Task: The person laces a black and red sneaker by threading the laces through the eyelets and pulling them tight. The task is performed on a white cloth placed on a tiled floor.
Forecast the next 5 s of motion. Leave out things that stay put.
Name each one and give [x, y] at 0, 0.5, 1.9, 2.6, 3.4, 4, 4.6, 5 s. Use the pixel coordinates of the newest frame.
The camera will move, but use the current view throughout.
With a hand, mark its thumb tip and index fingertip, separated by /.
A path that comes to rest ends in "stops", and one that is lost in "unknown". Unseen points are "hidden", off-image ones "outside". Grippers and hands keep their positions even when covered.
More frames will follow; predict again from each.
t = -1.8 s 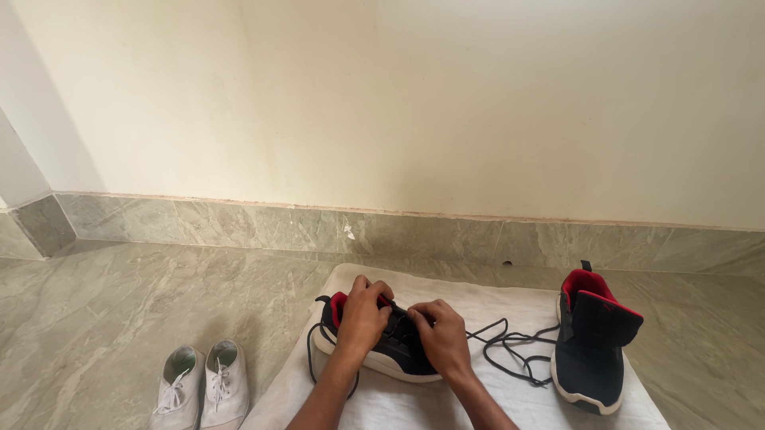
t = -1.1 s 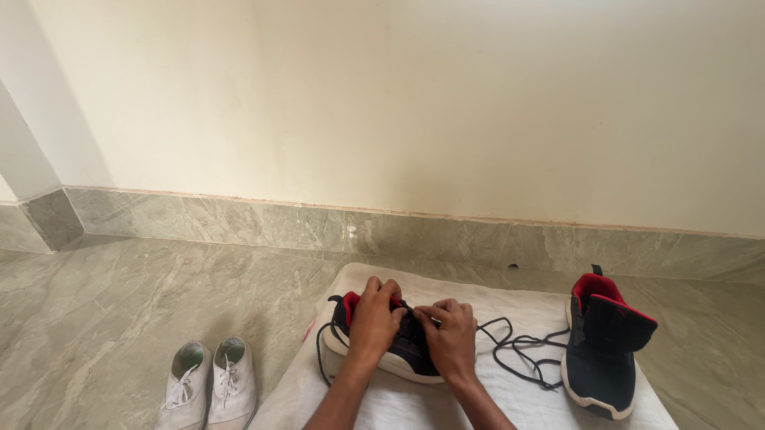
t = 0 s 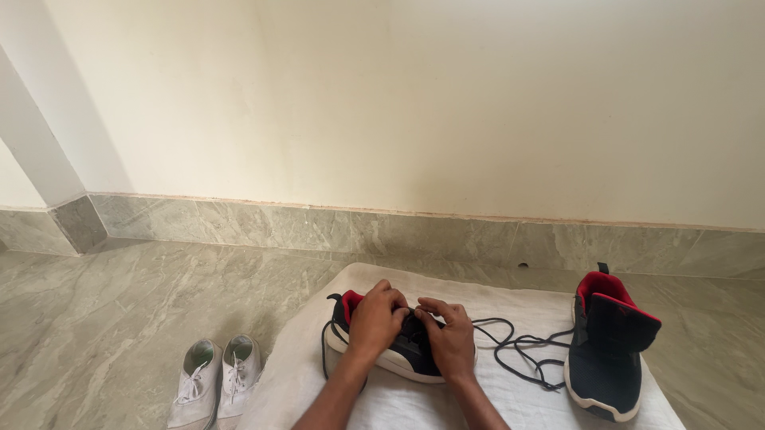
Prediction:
black shoelace: [410, 313] [398, 296] [382, 295] [402, 321] [400, 324] [401, 321] [401, 323] [410, 317]
left hand: [406, 311]/[402, 309] [336, 238]/[341, 242] [336, 252]/[329, 241] [393, 298]/[390, 299] [386, 327]/[379, 323] [381, 308]/[379, 299] [394, 291]/[391, 279] [433, 261]/[447, 254]
right hand: [419, 312]/[420, 300] [435, 313]/[426, 307] [453, 306]/[444, 293] [444, 307]/[436, 299] [434, 309]/[431, 303] [428, 311]/[423, 307] [425, 315]/[420, 311] [421, 319]/[419, 304]

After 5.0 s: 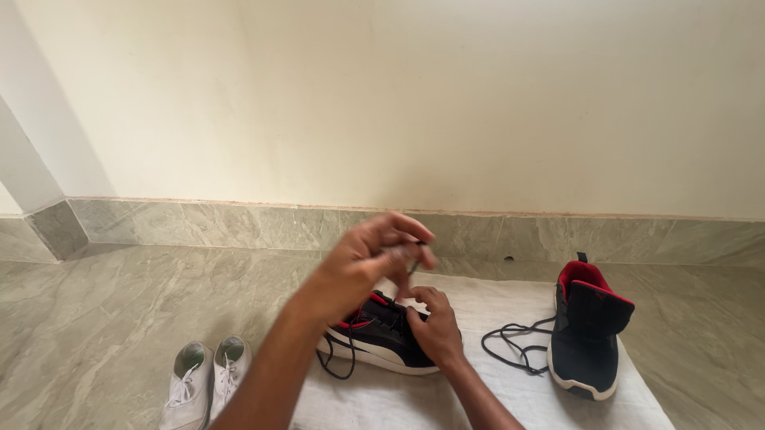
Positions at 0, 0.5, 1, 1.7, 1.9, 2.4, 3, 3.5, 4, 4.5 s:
black shoelace: [396, 302] [416, 266] [445, 364] [403, 332] stops
left hand: [416, 248]/[430, 241] [419, 271]/[423, 241] [390, 323]/[382, 314] [386, 345]/[391, 332] [387, 342]/[390, 333] [388, 343]/[389, 333] [389, 344]/[390, 334] stops
right hand: [410, 309]/[407, 295] [451, 305]/[452, 261] [512, 249]/[493, 230] [409, 337]/[408, 332] [410, 334]/[408, 333] [409, 338]/[408, 339] stops

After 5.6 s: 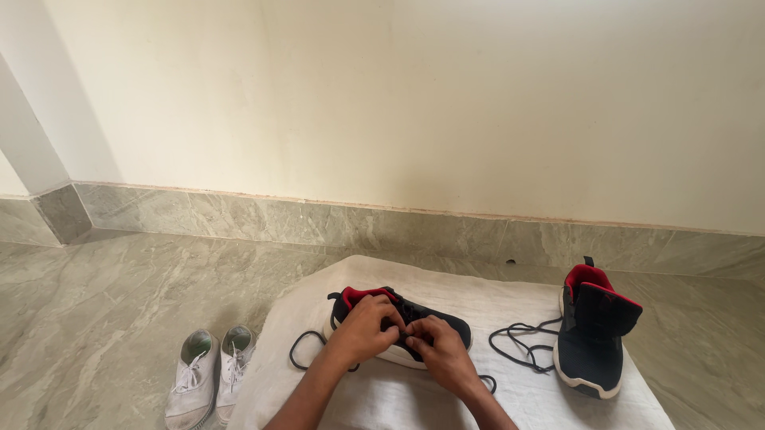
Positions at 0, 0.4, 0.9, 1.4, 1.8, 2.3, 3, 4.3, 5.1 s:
black shoelace: [405, 330] [402, 332] [407, 321] [366, 297] [405, 315] [397, 315] [401, 316] [405, 325] [414, 318]
left hand: [394, 332]/[399, 329] [397, 338]/[395, 333] [387, 298]/[383, 302] [215, 190]/[216, 184] [392, 323]/[382, 315] [375, 306]/[372, 305] [387, 314]/[386, 309] [398, 334]/[402, 326] [400, 334]/[401, 326]
right hand: [409, 340]/[410, 335] [406, 340]/[408, 335] [437, 319]/[428, 316] [430, 326]/[418, 323] [421, 329]/[413, 323] [418, 326]/[410, 323] [416, 318]/[415, 324] [416, 330]/[414, 322] [434, 325]/[434, 312]

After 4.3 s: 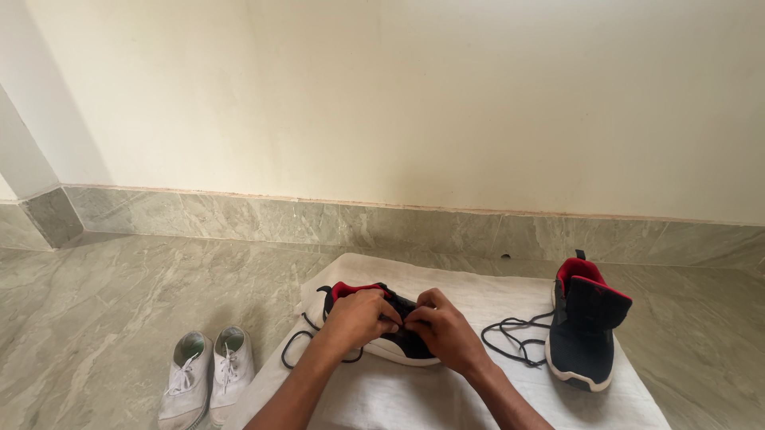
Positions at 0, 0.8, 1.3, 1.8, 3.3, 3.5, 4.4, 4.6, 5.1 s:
black shoelace: [402, 321] [411, 314] [423, 311] [411, 312] [417, 331] [418, 328] [396, 319] stops
left hand: [395, 330]/[398, 323] [396, 330]/[398, 322] [396, 334]/[397, 325] [393, 331]/[385, 312] [415, 414]/[430, 398] [391, 327]/[387, 316] [389, 326]/[385, 317] [388, 324]/[384, 316] [384, 323]/[375, 320]
right hand: [413, 326]/[410, 318] [431, 320]/[430, 308] [499, 302]/[501, 294] [446, 291]/[440, 283] [435, 316]/[433, 311] [429, 323]/[428, 313] [403, 319]/[400, 314] [417, 316]/[413, 313] [418, 319]/[411, 312]

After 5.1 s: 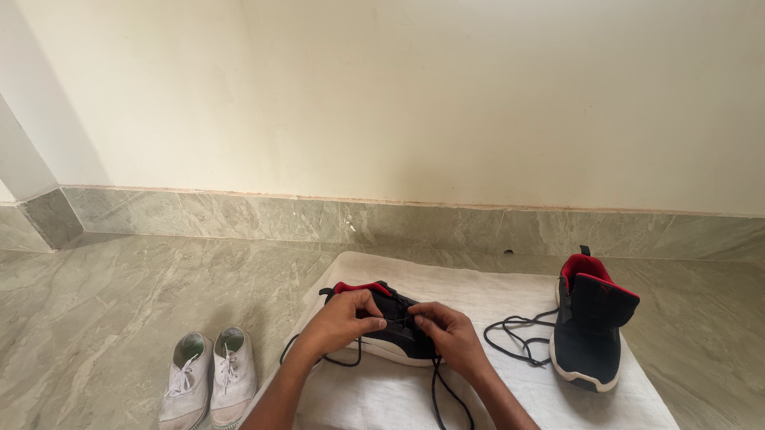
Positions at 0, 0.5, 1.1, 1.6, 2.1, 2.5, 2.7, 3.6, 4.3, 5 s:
black shoelace: [398, 320] [397, 317] [398, 318] [403, 319] [391, 321] [386, 321] [385, 320] [379, 317] [379, 320] [373, 312]
left hand: [383, 324]/[374, 322] [361, 320]/[362, 313] [336, 319]/[322, 320] [376, 323]/[377, 308] [372, 332]/[369, 324] [367, 323]/[371, 320] [367, 322]/[371, 320] [366, 323]/[371, 309] [374, 324]/[373, 321] [264, 263]/[272, 259]
right hand: [417, 320]/[410, 313] [415, 320]/[415, 321] [434, 310]/[422, 320] [430, 308]/[425, 297] [408, 318]/[405, 306] [395, 324]/[393, 322] [391, 323]/[390, 323] [383, 323]/[382, 320] [385, 327]/[380, 320] [416, 304]/[403, 308]

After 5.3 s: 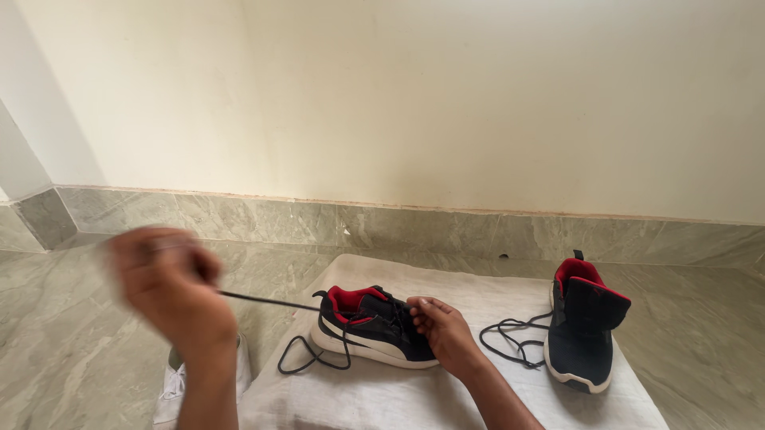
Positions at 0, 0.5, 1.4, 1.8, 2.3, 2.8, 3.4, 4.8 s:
black shoelace: [347, 314] [387, 319] [377, 320] [383, 320] [383, 311] [386, 300] [410, 304] [387, 311]
left hand: [177, 238]/[185, 237] [370, 323]/[366, 320] [356, 334]/[351, 316] [353, 300]/[354, 298] [379, 287]/[380, 283] [389, 288]/[393, 281] [369, 295]/[385, 288] [379, 332]/[371, 317]
right hand: [422, 301]/[410, 302] [424, 304]/[411, 305] [411, 318]/[402, 315] [409, 324]/[398, 319] [404, 325]/[393, 317] [400, 305]/[396, 301] [470, 258]/[470, 252] [394, 328]/[390, 318]

